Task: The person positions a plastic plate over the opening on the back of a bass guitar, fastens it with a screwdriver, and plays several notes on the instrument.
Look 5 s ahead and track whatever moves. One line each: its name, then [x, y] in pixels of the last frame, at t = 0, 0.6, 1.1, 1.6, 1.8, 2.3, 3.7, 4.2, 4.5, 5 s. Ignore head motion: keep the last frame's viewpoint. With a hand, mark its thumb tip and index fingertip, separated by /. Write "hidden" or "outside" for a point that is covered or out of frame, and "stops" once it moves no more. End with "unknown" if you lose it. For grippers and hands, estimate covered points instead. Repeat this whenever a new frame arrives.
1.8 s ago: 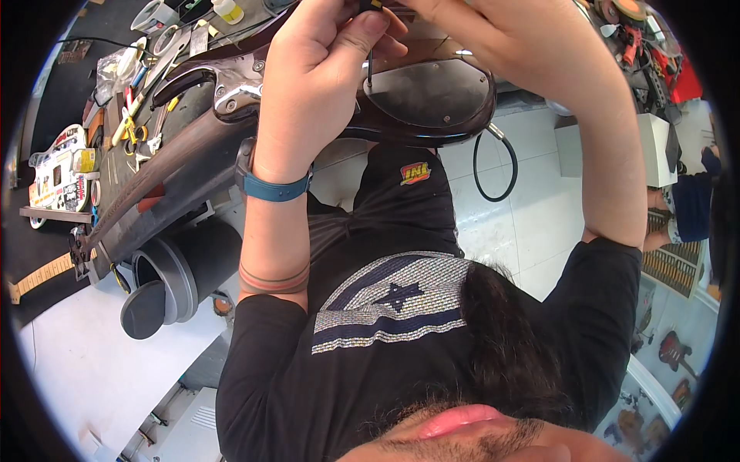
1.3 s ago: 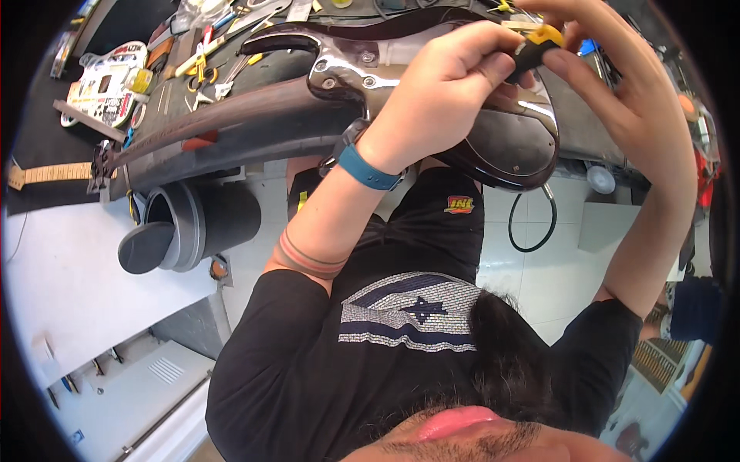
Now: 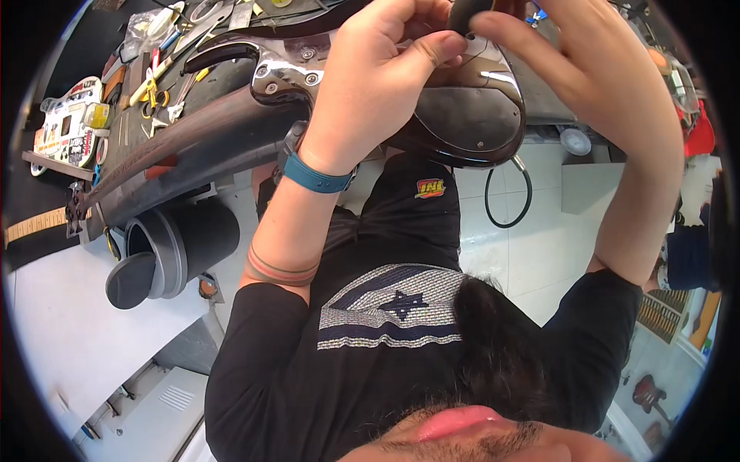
yellow and black screwdriver: [462, 20] [465, 38] [560, 75] [562, 76] [561, 75] [580, 85] [584, 81] [588, 79] [586, 80] [591, 83]
left hand: [465, 42]/[463, 14] [454, 50]/[463, 36] [548, 93]/[545, 80] [546, 93]/[541, 83] [543, 93]/[536, 83] [580, 110]/[569, 64] [568, 86]/[576, 78] [572, 101]/[570, 72] [568, 98]/[571, 79] [565, 101]/[574, 86]
right hand: [460, 16]/[501, 6] [479, 1]/[536, 8] [589, 56]/[585, 30] [595, 65]/[590, 31] [595, 66]/[590, 30] [587, 56]/[614, 85] [603, 66]/[611, 55] [611, 76]/[609, 62] [603, 77]/[600, 66] [603, 68]/[610, 63]

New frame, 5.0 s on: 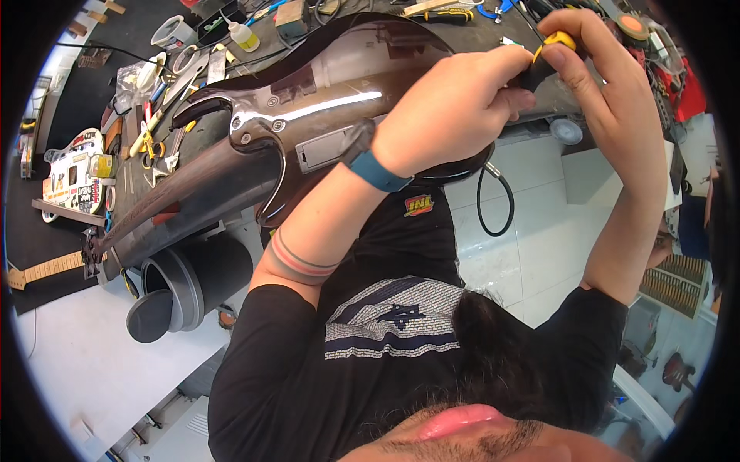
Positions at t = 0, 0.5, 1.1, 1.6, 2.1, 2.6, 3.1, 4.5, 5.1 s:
yellow and black screwdriver: [539, 69] [492, 85] [490, 86] [486, 82] [485, 77] [482, 91] hidden [486, 117] [495, 111]
left hand: [519, 95]/[526, 76] [466, 122]/[483, 101] [466, 123]/[481, 102] [470, 122]/[482, 99] [473, 122]/[483, 97] [475, 126]/[495, 114] [419, 104]/[411, 54] [473, 125]/[493, 89] [491, 133]/[502, 89]
right hand: [540, 50]/[552, 40] [501, 93]/[497, 41] [495, 91]/[489, 44] [495, 85]/[486, 36] [494, 79]/[485, 31] [511, 68]/[478, 15] [461, 107]/[463, 85] [503, 115]/[532, 110] [513, 103]/[537, 99]

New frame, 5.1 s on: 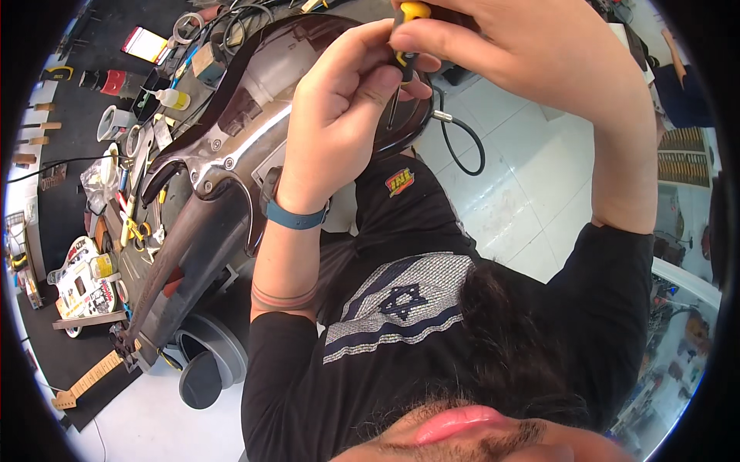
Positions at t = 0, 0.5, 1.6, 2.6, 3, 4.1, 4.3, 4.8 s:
sunburst bass guitar: [257, 133] [257, 133] [257, 133] [257, 133] [256, 138] [448, 326] [457, 328] [450, 335]
yellow and black screwdriver: [406, 58] [397, 49] [403, 60] outside outside hidden hidden hidden
left hand: [416, 81]/[407, 34] [416, 80]/[396, 35] [434, 92]/[394, 60] [168, 245]/[151, 235] [191, 250]/[198, 228] [352, 366]/[347, 335] [364, 367]/[358, 337] [322, 392]/[294, 315]
right hand: [413, 41]/[441, 26] [410, 37]/[437, 26] [418, 59]/[407, 41] outside [368, 10]/[390, 23] [555, 175]/[553, 198] [535, 206]/[538, 208] [501, 267]/[501, 254]

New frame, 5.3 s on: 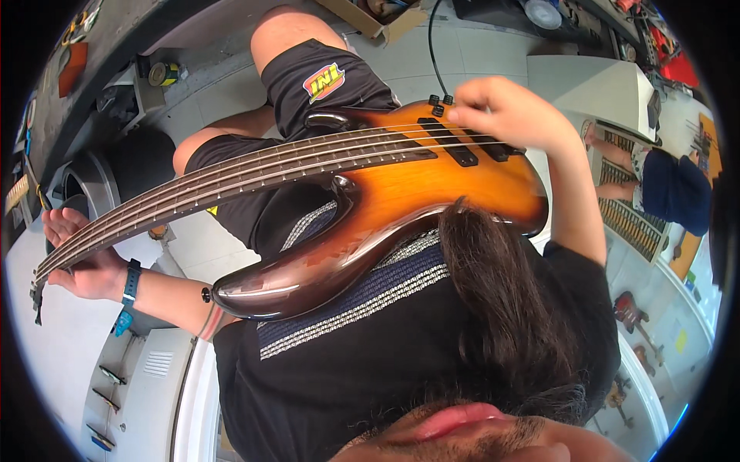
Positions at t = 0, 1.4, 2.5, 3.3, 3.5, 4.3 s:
sunburst bass guitar: [376, 185] [379, 185] [381, 185] [309, 200] [302, 208] [285, 242]
left hand: [51, 288]/[47, 224] [50, 275]/[53, 223] [51, 272]/[52, 227] [55, 272]/[50, 234] [64, 288]/[55, 249] [66, 285]/[57, 271]
right hand: [451, 120]/[466, 117] [431, 91]/[441, 91] [464, 104]/[469, 104] [492, 130]/[493, 121] [494, 132]/[498, 124] [497, 112]/[494, 104]

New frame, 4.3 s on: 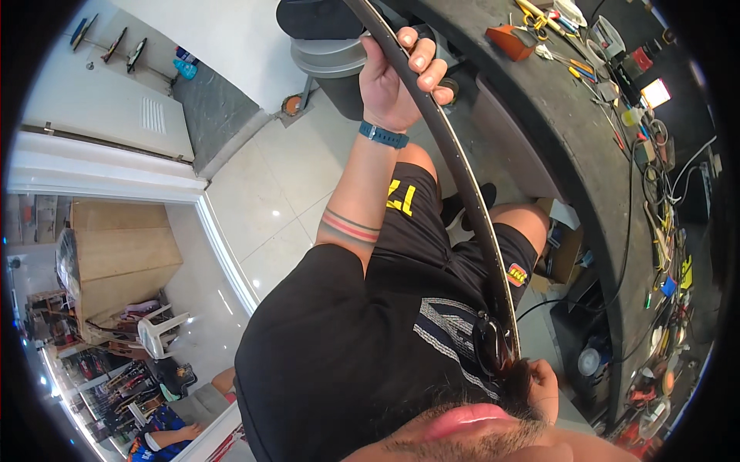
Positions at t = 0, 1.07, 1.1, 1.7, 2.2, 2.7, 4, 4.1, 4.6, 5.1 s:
sunburst bass guitar: [499, 323] [505, 340] [505, 339] [496, 333] [503, 325] [507, 324] [493, 337] stops
left hand: [362, 38]/[403, 42] [403, 67]/[434, 93] [400, 67]/[433, 92] [415, 80]/[451, 114] [447, 87]/[488, 115] [453, 88]/[491, 111] [423, 95]/[472, 114] stops
right hand: [524, 375]/[527, 371] [511, 359]/[513, 353] [511, 359]/[514, 353] [510, 358]/[511, 350] [521, 354]/[520, 348] [538, 323]/[527, 333] [512, 357]/[509, 350] [514, 357]/[511, 349] [513, 345]/[509, 347] [514, 352]/[510, 349]

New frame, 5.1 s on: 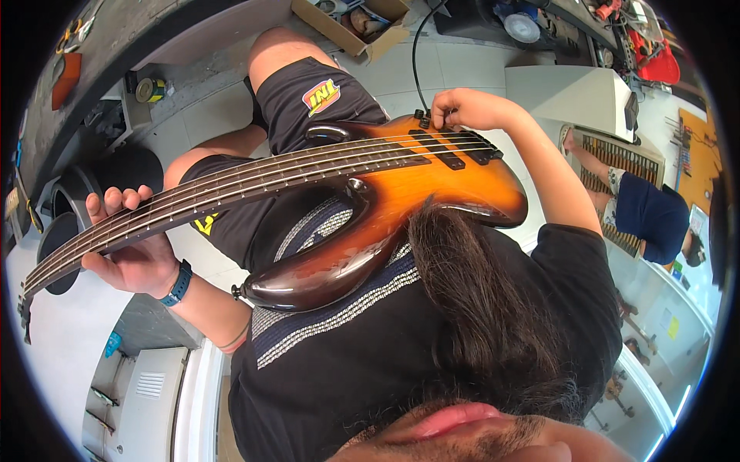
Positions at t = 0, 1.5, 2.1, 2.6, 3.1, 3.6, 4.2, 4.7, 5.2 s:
left hand: [84, 275]/[95, 196] [89, 272]/[103, 240] [88, 283]/[95, 226] [89, 285]/[95, 226] [96, 291]/[102, 246] [94, 298]/[96, 249] [98, 303]/[100, 254] stops
right hand: [446, 120]/[440, 121] [438, 118]/[439, 119] [404, 129]/[397, 125] [419, 97]/[415, 92] [449, 113]/[456, 114] [442, 104]/[443, 105] [446, 106]/[449, 107] [406, 122]/[400, 127] [396, 139]/[394, 124]

